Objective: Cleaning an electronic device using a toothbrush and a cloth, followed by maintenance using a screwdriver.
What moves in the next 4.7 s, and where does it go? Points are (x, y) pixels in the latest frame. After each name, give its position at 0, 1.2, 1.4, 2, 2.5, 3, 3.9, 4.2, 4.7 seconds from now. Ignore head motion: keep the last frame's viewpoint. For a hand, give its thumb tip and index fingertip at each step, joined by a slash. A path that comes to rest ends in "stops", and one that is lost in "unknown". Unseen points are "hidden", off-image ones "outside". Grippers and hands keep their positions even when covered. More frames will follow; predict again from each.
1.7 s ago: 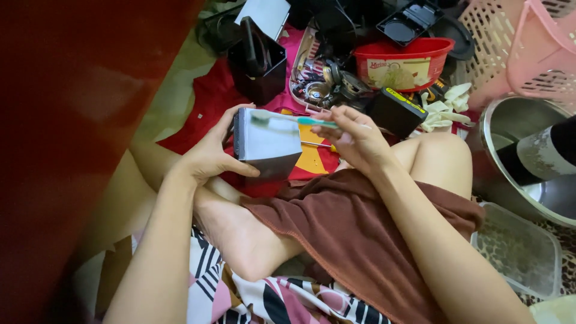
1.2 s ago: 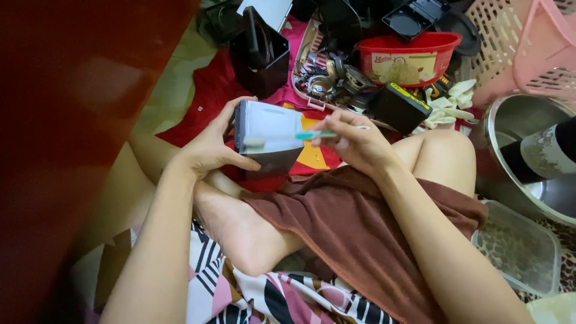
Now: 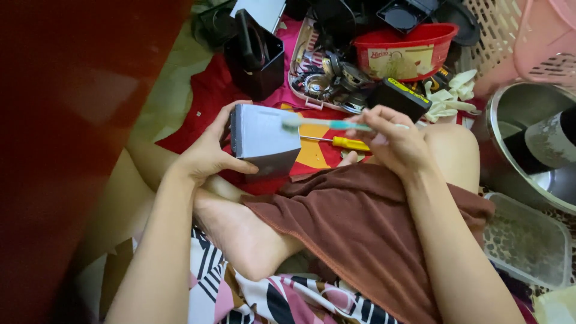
silver speaker box: (265, 141) (264, 140) (267, 140) (265, 137) (274, 144) (267, 142) (304, 139) (277, 146) (279, 149)
teal and white toothbrush: (342, 125) (314, 124) (305, 114) (301, 136) (357, 99) (365, 90) (361, 93) (353, 106) (335, 120)
left hand: (258, 179)/(251, 102) (258, 175)/(249, 100) (260, 176)/(251, 102) (260, 176)/(251, 100) (294, 109)/(227, 92) (302, 140)/(247, 91) (295, 173)/(273, 92) (253, 188)/(242, 106) (255, 190)/(247, 112)
right hand: (366, 113)/(367, 123) (339, 112)/(337, 119) (328, 102)/(326, 112) (323, 120)/(321, 127) (382, 96)/(383, 102) (393, 87)/(391, 95) (393, 90)/(385, 99) (392, 88)/(375, 105) (367, 96)/(354, 113)

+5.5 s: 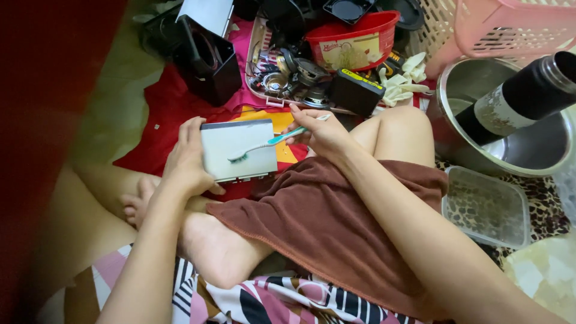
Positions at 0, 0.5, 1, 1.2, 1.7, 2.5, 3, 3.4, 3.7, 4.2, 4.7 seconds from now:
teal and white toothbrush: (279, 139) (288, 125) (282, 144) (284, 126) (264, 153) (278, 117) (272, 124) (286, 127) (293, 117) (309, 121) (315, 133)
left hand: (221, 198)/(204, 122) (221, 198)/(204, 123) (219, 197)/(203, 123) (219, 198)/(203, 123) (222, 199)/(193, 112) (237, 180)/(207, 111) (237, 183)/(211, 119) (232, 182)/(202, 122) (224, 191)/(200, 123) (219, 192)/(200, 122) (219, 193)/(200, 124)
right hand: (289, 106)/(291, 123) (306, 97)/(302, 115) (286, 112)/(292, 128) (298, 98)/(299, 116) (268, 126)/(277, 143) (297, 93)/(289, 110) (288, 99)/(283, 116) (294, 103)/(296, 116) (305, 94)/(309, 110) (316, 97)/(320, 114) (316, 109)/(324, 126)

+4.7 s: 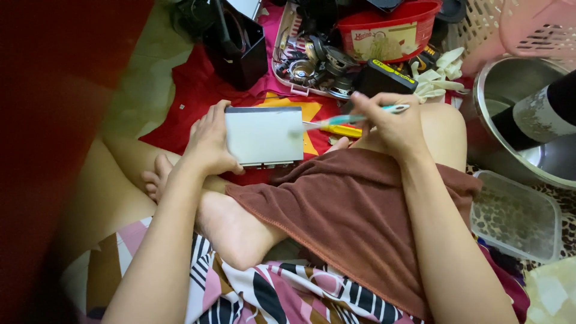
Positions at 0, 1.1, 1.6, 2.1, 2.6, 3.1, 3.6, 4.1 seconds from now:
silver speaker box: (264, 138) (278, 134) (302, 128) (287, 124) (272, 121) (273, 118) (262, 113) (274, 116)
teal and white toothbrush: (346, 119) (370, 87) (368, 85) (324, 101) (323, 104) (307, 118) (332, 92) (526, 153)
left hand: (241, 174)/(229, 104) (287, 161)/(299, 103) (281, 161)/(260, 79) (287, 156)/(237, 82) (285, 156)/(228, 82) (286, 161)/(224, 77) (281, 149)/(212, 83) (280, 123)/(232, 72)
right hand: (349, 95)/(356, 113) (403, 66)/(391, 84) (403, 67)/(388, 82) (346, 105)/(342, 99) (347, 105)/(343, 98) (326, 120)/(323, 114) (358, 94)/(355, 90) (520, 141)/(529, 159)

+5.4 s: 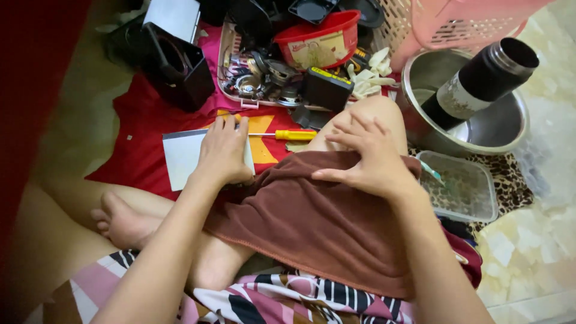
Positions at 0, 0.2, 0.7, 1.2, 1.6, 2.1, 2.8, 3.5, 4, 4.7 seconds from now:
silver speaker box: (203, 158) (194, 151) (194, 151) hidden hidden hidden hidden (203, 154) (195, 133) (186, 124)
brown cloth: (320, 221) (320, 221) (301, 200) (218, 169) (214, 169) (204, 159) (206, 148) (332, 132) (255, 122) (285, 148)
left hand: (250, 183)/(244, 123) (263, 170)/(268, 129) (223, 141)/(226, 162) (207, 154)/(149, 149) (182, 136)/(159, 145) (186, 132)/(159, 134) (188, 130)/(180, 115) (212, 189)/(230, 127) (240, 137)/(222, 95) (272, 139)/(167, 69)
right hand: (315, 179)/(327, 141) (329, 172)/(328, 156) (308, 186)/(296, 158) (209, 124)/(211, 115) (195, 135)/(204, 134) (200, 133)/(214, 133) (197, 116)/(209, 129) (302, 104)/(287, 94) (236, 131)/(245, 124) (224, 56)/(200, 55)

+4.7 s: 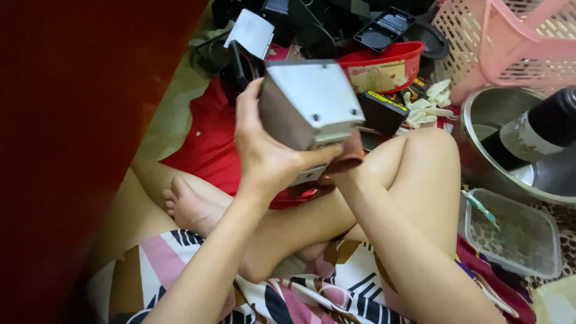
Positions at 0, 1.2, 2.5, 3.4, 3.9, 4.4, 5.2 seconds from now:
silver speaker box: (306, 115) (259, 126) (264, 161) (249, 118) (281, 166) (287, 162) (287, 162)
brown cloth: (344, 157) (327, 165) (305, 129) (330, 163) (359, 186) (371, 220) (380, 224)
left hand: (337, 146)/(263, 78) (217, 101)/(241, 96) (201, 130)/(218, 142) (246, 86)/(220, 94) (319, 150)/(304, 145) (344, 129)/(340, 121) (438, 183)/(438, 175)
right hand: (308, 72)/(285, 69) (321, 139)/(319, 144) (297, 101)/(290, 110) (324, 127)/(313, 131) (336, 182)/(340, 155) (427, 217)/(425, 216) (418, 207)/(414, 208)

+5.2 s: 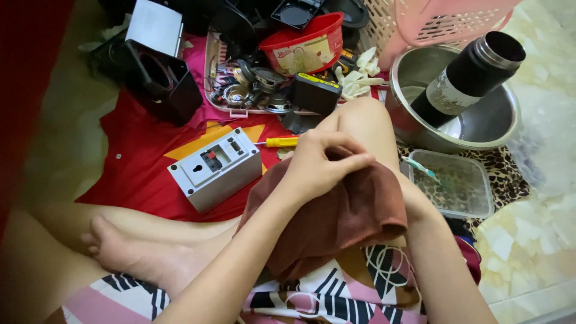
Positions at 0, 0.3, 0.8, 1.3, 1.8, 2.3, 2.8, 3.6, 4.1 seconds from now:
silver speaker box: (217, 169) (217, 169) (217, 169) (215, 166) (219, 167) (219, 168) (219, 170) (218, 167) (199, 162)
brown cloth: (328, 212) (303, 212) stops
yellow-handled screwdriver: (272, 142) (272, 142) (272, 142) (270, 143) (267, 144) (269, 145) (268, 144) (268, 88) (293, 104)
left hand: (373, 159)/(371, 152) (311, 127)/(308, 124) (196, 133)/(194, 127) (237, 182)/(208, 141) (238, 179)/(209, 142) (235, 174)/(209, 142) (223, 154)/(210, 140) (237, 185)/(206, 141) (211, 171)/(185, 135)
right hand: (364, 181)/(361, 182) (388, 153)/(382, 148) (278, 134)/(278, 125) (281, 152)/(284, 136) (268, 149)/(271, 132) (273, 148)/(275, 129) (274, 149)/(276, 132) (283, 89)/(285, 89) (307, 98)/(312, 104)

